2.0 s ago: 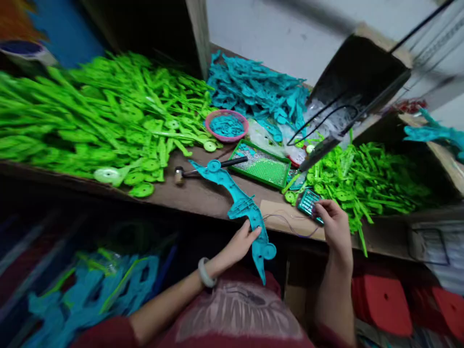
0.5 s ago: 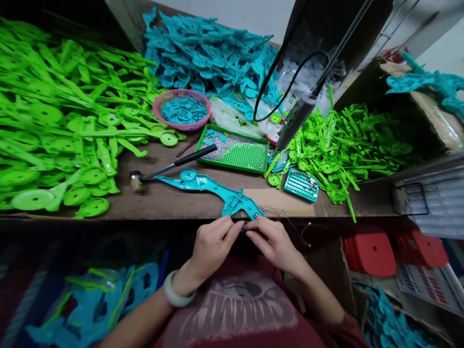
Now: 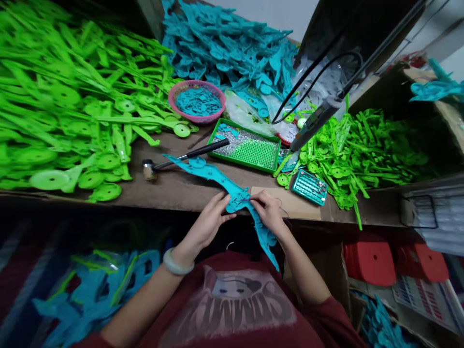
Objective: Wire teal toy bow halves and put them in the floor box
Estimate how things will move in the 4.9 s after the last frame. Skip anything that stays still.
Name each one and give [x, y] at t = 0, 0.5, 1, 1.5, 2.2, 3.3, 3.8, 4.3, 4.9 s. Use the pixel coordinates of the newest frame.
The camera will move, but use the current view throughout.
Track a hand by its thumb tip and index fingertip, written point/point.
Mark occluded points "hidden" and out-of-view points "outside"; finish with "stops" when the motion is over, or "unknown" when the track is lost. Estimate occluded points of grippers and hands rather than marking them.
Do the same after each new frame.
teal toy bow half: [239, 197] [244, 210] [242, 219] [241, 226] [240, 230] hidden hidden [227, 248] [223, 253]
left hand: [231, 196]/[234, 193] [237, 212]/[237, 216] [240, 225]/[236, 219] [239, 236]/[238, 224] [244, 245]/[243, 233] unknown
right hand: [252, 200]/[248, 202] [263, 223]/[261, 227] [255, 227]/[253, 232] [253, 233]/[251, 236] [243, 241]/[243, 236] unknown

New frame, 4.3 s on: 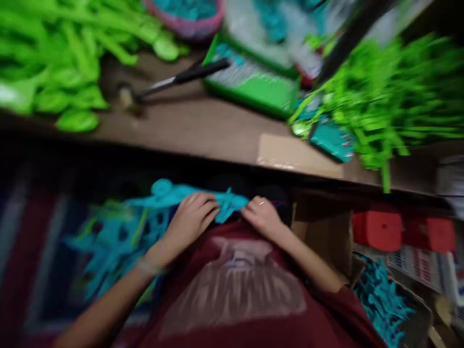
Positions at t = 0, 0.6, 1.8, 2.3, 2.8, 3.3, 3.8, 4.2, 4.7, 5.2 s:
teal toy bow half: [227, 203] [223, 208] [225, 204] [237, 206] [241, 209] [242, 204] [237, 211] [239, 211] stops
left hand: [216, 213]/[216, 213] [213, 215]/[216, 212] [203, 207]/[205, 211] [220, 207]/[225, 208] [226, 208]/[231, 208] [211, 211]/[219, 207] [209, 209]/[217, 206] [215, 208]/[222, 206] [216, 208]/[222, 207] [211, 210]/[220, 210]
right hand: [240, 215]/[238, 216] [238, 212]/[237, 215] [247, 216]/[249, 201] [254, 207]/[250, 209] [246, 213]/[249, 214] [261, 214]/[260, 199] [266, 224]/[266, 214] [280, 223]/[276, 225] [257, 222]/[268, 198] [271, 229]/[277, 219]

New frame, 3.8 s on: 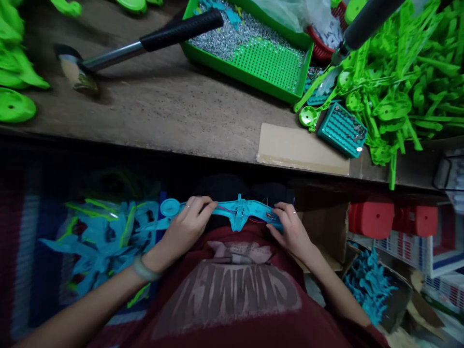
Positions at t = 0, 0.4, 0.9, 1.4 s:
right hand: [271, 223]/[270, 213] [286, 223]/[283, 225] [261, 221]/[274, 196] [275, 227]/[281, 216]

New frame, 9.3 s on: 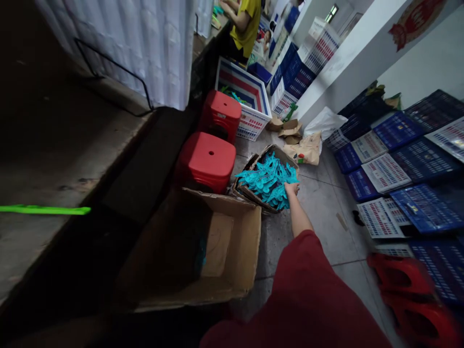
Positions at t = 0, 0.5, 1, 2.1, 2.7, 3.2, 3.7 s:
teal toy bow half: [289, 178] [302, 179] [261, 203] hidden hidden hidden hidden
right hand: [287, 182]/[292, 183] [298, 188]/[305, 184] [262, 251]/[277, 225] unknown

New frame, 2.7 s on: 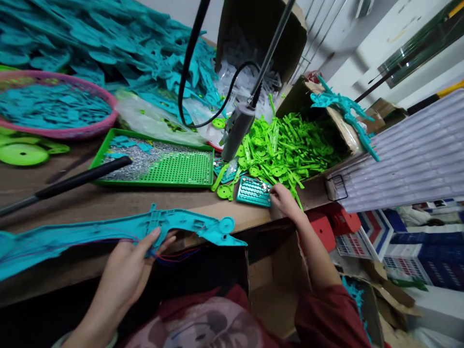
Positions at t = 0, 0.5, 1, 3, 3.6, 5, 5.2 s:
teal toy bow half: [154, 227] [139, 219] [111, 217] hidden [112, 241] [153, 195] [124, 178]
left hand: [168, 228]/[165, 230] [160, 218]/[155, 224] [141, 219]/[132, 229] unknown
right hand: [272, 195]/[269, 196] [275, 198]/[271, 199] [264, 200]/[264, 204] [268, 192]/[268, 194] [186, 281]/[170, 287] [196, 204]/[205, 200] [190, 202]/[199, 199]

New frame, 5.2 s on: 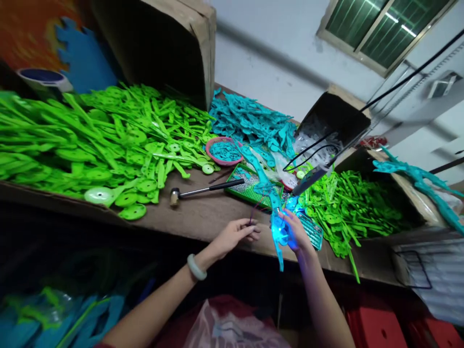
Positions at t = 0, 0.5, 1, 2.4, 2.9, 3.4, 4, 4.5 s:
teal toy bow half: [269, 189] [256, 200] [258, 199] [238, 228] [238, 228] [238, 228] [244, 225] [255, 228]
left hand: [258, 228]/[258, 225] [233, 227]/[234, 227] [238, 224]/[236, 222] [288, 230]/[287, 223] [279, 251]/[280, 245] [265, 269]/[250, 277] [241, 218]/[235, 220] [251, 224]/[245, 230]
right hand: [278, 213]/[277, 214] [265, 225]/[267, 221] [267, 225]/[267, 224] unknown

